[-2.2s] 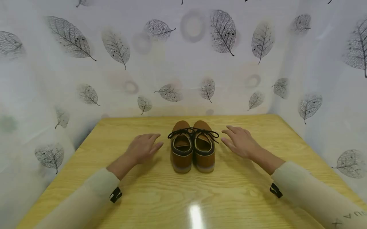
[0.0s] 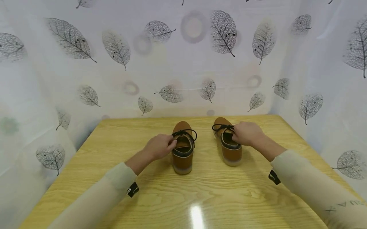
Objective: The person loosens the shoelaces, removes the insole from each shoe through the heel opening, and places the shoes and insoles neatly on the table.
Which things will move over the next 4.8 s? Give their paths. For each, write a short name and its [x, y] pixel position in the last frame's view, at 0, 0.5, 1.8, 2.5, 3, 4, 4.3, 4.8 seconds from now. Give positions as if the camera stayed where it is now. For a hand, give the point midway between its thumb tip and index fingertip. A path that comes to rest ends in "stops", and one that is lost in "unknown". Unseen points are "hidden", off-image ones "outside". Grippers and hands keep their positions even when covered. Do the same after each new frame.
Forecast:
brown leather shoe with black laces: [183, 148] [183, 148] [185, 149] [199, 164] stops
brown leather shoe with black laces: [228, 141] [244, 138] [254, 134] stops
left hand: [173, 145] [174, 141] [177, 139] [192, 153] [181, 143] [187, 150] [186, 151] [183, 151]
right hand: [239, 137] [257, 133] [217, 130] [209, 147] unknown

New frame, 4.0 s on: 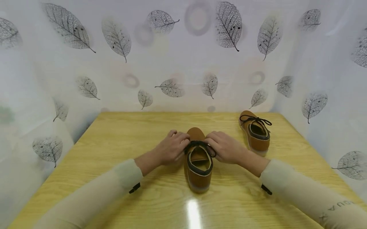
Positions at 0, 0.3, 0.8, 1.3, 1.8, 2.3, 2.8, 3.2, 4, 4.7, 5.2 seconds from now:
left hand: [188, 146] [186, 148] [183, 147] [179, 143] [178, 144] stops
right hand: [205, 145] [206, 145] [212, 147] [214, 144] [214, 142] [217, 143] [219, 142] [221, 142] [224, 143] [227, 143] [229, 143]

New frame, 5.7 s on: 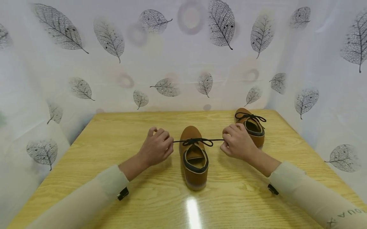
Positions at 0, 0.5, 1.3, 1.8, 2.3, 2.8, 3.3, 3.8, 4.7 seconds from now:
left hand: [170, 143] [169, 143] [178, 148] [184, 144] [184, 144] [181, 144] [176, 144] [173, 145] [161, 145]
right hand: [227, 141] [230, 140] [203, 145] [197, 143] [190, 142] stops

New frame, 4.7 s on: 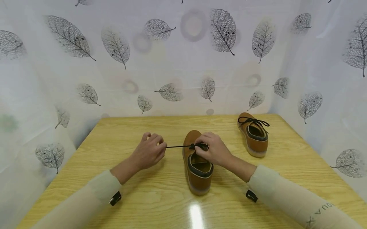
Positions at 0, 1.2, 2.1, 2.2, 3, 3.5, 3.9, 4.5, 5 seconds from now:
left hand: [164, 149] [151, 149] [147, 148] [147, 148] [143, 148] [140, 148] [140, 147] unknown

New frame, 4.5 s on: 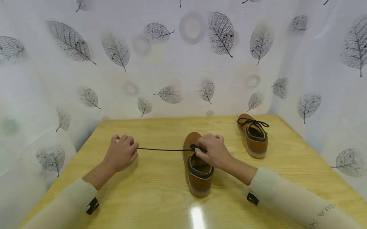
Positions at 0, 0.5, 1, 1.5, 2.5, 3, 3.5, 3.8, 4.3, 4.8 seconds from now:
right hand: [196, 147] [198, 149] [204, 150] [221, 145] [209, 146] [199, 149] [202, 150] [207, 149] [209, 142] [215, 143]

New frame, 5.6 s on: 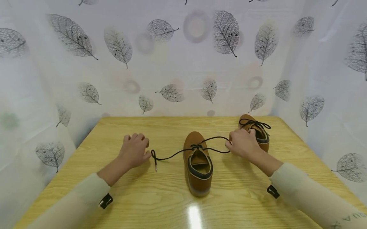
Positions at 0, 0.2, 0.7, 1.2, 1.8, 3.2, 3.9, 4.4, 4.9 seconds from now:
left hand: [148, 149] [157, 150] [192, 152] [192, 149] [187, 148] [191, 156] [192, 149] [194, 144] [197, 151]
right hand: [230, 143] [223, 142] [204, 152] [206, 149] [210, 149] [207, 152] [206, 153] [202, 150] [201, 151]

